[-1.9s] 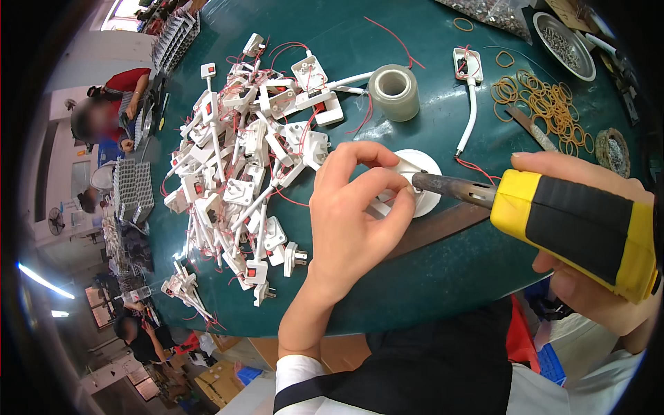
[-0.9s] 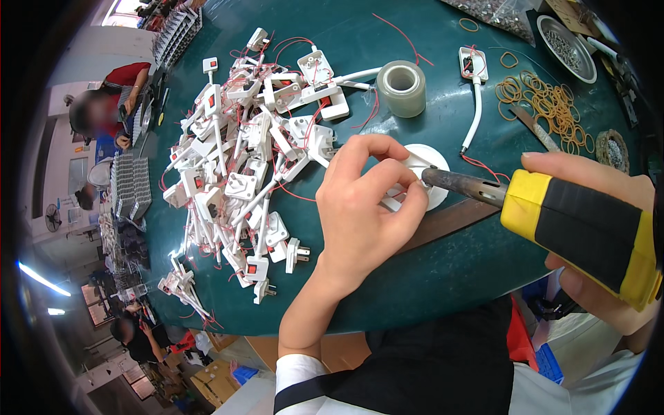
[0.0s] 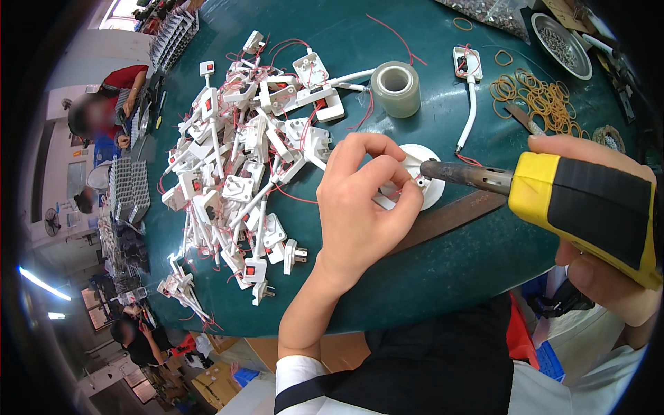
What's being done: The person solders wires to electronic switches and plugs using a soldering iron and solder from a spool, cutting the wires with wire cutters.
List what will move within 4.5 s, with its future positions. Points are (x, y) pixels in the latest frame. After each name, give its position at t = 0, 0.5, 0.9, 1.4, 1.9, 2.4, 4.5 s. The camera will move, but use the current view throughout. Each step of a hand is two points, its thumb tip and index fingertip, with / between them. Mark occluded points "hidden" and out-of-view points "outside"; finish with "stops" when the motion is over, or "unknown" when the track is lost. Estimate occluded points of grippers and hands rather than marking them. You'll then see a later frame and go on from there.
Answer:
yellow soldering gun: (576, 202) (568, 203) (568, 188) (597, 188) (582, 186) stops
right hand: (561, 270)/(544, 152) (556, 268)/(539, 149) (557, 261)/(538, 141) (583, 262)/(563, 118) (583, 259)/(549, 131) (577, 257)/(555, 116) (572, 265)/(560, 129)

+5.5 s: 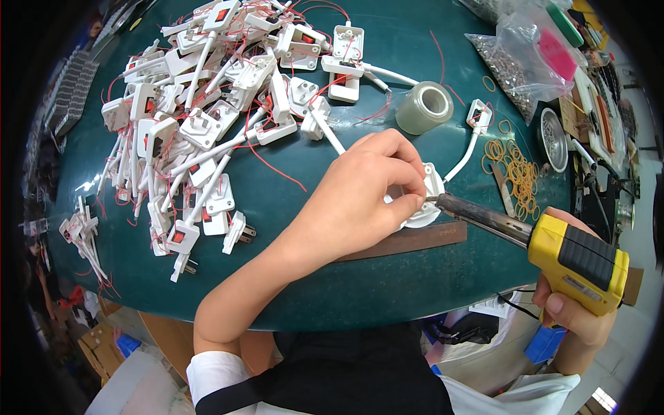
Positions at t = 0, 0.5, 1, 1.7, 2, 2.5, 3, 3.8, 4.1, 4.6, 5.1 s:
yellow soldering gun: (565, 254) (596, 293) (591, 292) (584, 292) (580, 292) (556, 287) (549, 265) (544, 201) (531, 254) (535, 275) (535, 263)
white switch and plug assembly with red wires: (427, 191) (416, 196) (422, 195) (422, 186) (407, 200) (395, 204) (378, 197) (411, 224) (414, 225) (412, 224) (415, 216)
left hand: (416, 202)/(419, 194) (409, 203)/(410, 195) (421, 188)/(417, 188) (424, 201)/(412, 162) (399, 217)/(424, 176) (391, 224)/(420, 174) (367, 218)/(371, 208) (397, 225)/(401, 222) (403, 236)/(406, 229) (396, 227)/(399, 223) (397, 224)/(404, 221)
right hand: (552, 304)/(553, 216) (578, 303)/(594, 269) (527, 286)/(556, 264) (562, 287)/(585, 271) (563, 307)/(569, 272) (543, 311)/(548, 253) (539, 287)/(537, 224) (533, 241)/(513, 165) (520, 287)/(514, 204) (529, 302)/(520, 232) (536, 292)/(508, 232)

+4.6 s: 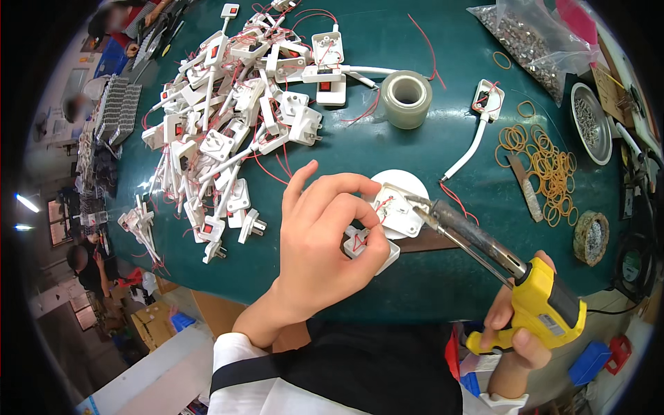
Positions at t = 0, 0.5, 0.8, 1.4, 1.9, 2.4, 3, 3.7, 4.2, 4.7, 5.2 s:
yellow soldering gun: (539, 299) (540, 283) (536, 280) (530, 283) (526, 288) (531, 288) (579, 321) (578, 290) (567, 270) stops
right hand: (519, 333)/(535, 241) (525, 324)/(518, 239) (518, 321)/(512, 240) (512, 318)/(506, 242) (506, 327)/(511, 243) (512, 328)/(515, 241) (559, 315)/(595, 290) (566, 315)/(577, 266) (559, 295)/(566, 252) stops

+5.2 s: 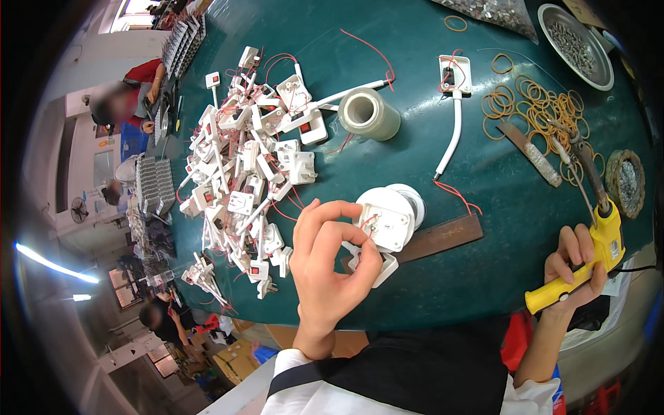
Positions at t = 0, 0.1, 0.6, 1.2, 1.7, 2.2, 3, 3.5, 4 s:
white switch and plug assembly with red wires: (380, 237) (377, 241) (376, 248) (285, 297) (191, 277) (195, 264) (206, 266) stops
white red-button switch with stem: (209, 124) (209, 124) (209, 124) (209, 124) (209, 124) (209, 124) (203, 193) (191, 147) (209, 131)
left hand: (364, 243)/(358, 239) (356, 244)/(350, 237) (345, 244)/(352, 233) (274, 275)/(259, 269) (201, 284)/(196, 283) (203, 273)/(200, 273) (166, 196)/(173, 186) (235, 209)/(237, 199) (175, 164)/(184, 156)
right hand: (599, 269)/(599, 211) (599, 270)/(599, 211) (598, 268)/(598, 211) (598, 261)/(596, 222) (608, 252)/(606, 213) (605, 241)/(604, 208) (602, 245)/(598, 220) (603, 248)/(599, 226) (604, 250)/(599, 230)

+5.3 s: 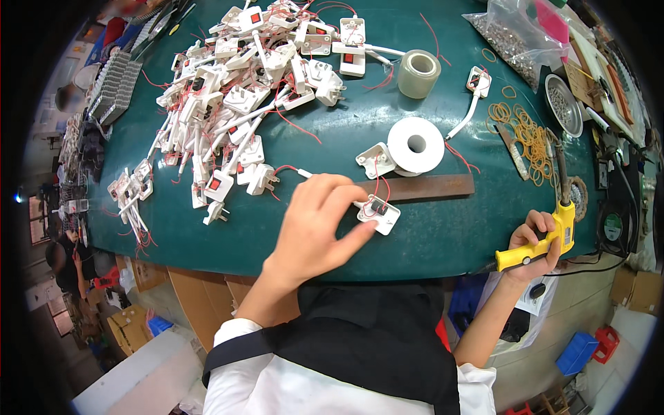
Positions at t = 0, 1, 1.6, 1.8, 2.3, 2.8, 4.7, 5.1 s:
yellow soldering gun: (561, 226) (562, 224) (534, 198) (519, 186) (462, 148) (478, 136) (453, 124) (457, 129)
white switch and plug assembly with red wires: (373, 202) (369, 183) (381, 170) (367, 178) (409, 146) (402, 147) (402, 148) (408, 152)
left hand: (365, 221)/(359, 202) (372, 202)/(368, 195) (374, 169)/(368, 164) (362, 153)/(354, 150) (408, 102)/(401, 100) (406, 100)/(402, 100) (407, 129)/(403, 122) (404, 139)/(404, 131)
right hand: (558, 242)/(555, 224) (557, 241)/(555, 223) (565, 227)/(559, 213) (565, 239)/(563, 209) (437, 161)/(495, 111) (433, 145)/(493, 91) (427, 150)/(453, 80) (433, 157)/(469, 85)

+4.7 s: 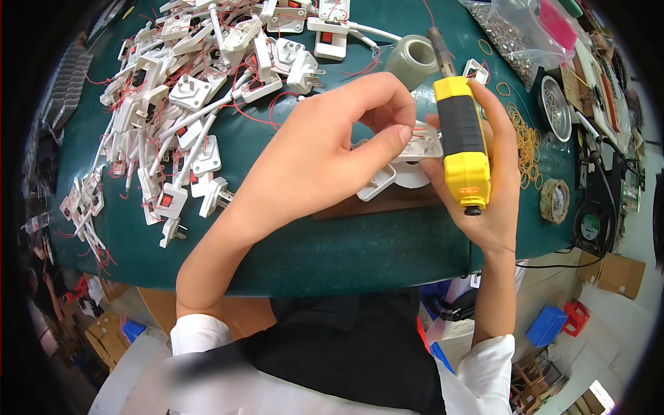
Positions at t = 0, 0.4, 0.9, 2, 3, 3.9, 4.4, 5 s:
yellow soldering gun: (461, 135) (464, 141) (453, 148) (558, 274) (554, 271) (559, 261) (583, 280) (560, 279)
white switch and plug assembly with red wires: (399, 161) (405, 166) (397, 162) (415, 156) (418, 157) (424, 158) (418, 155) (415, 158)
left hand: (410, 141)/(404, 129) (405, 153)/(405, 142) (393, 157)/(396, 146) (397, 162)/(400, 164) stops
right hand: (424, 160)/(469, 83) (429, 168)/(487, 93) (427, 169)/(481, 94) (550, 303)/(552, 222) (536, 288)/(536, 224) (540, 289)/(538, 219) (568, 297)/(577, 238) (539, 279)/(561, 254)

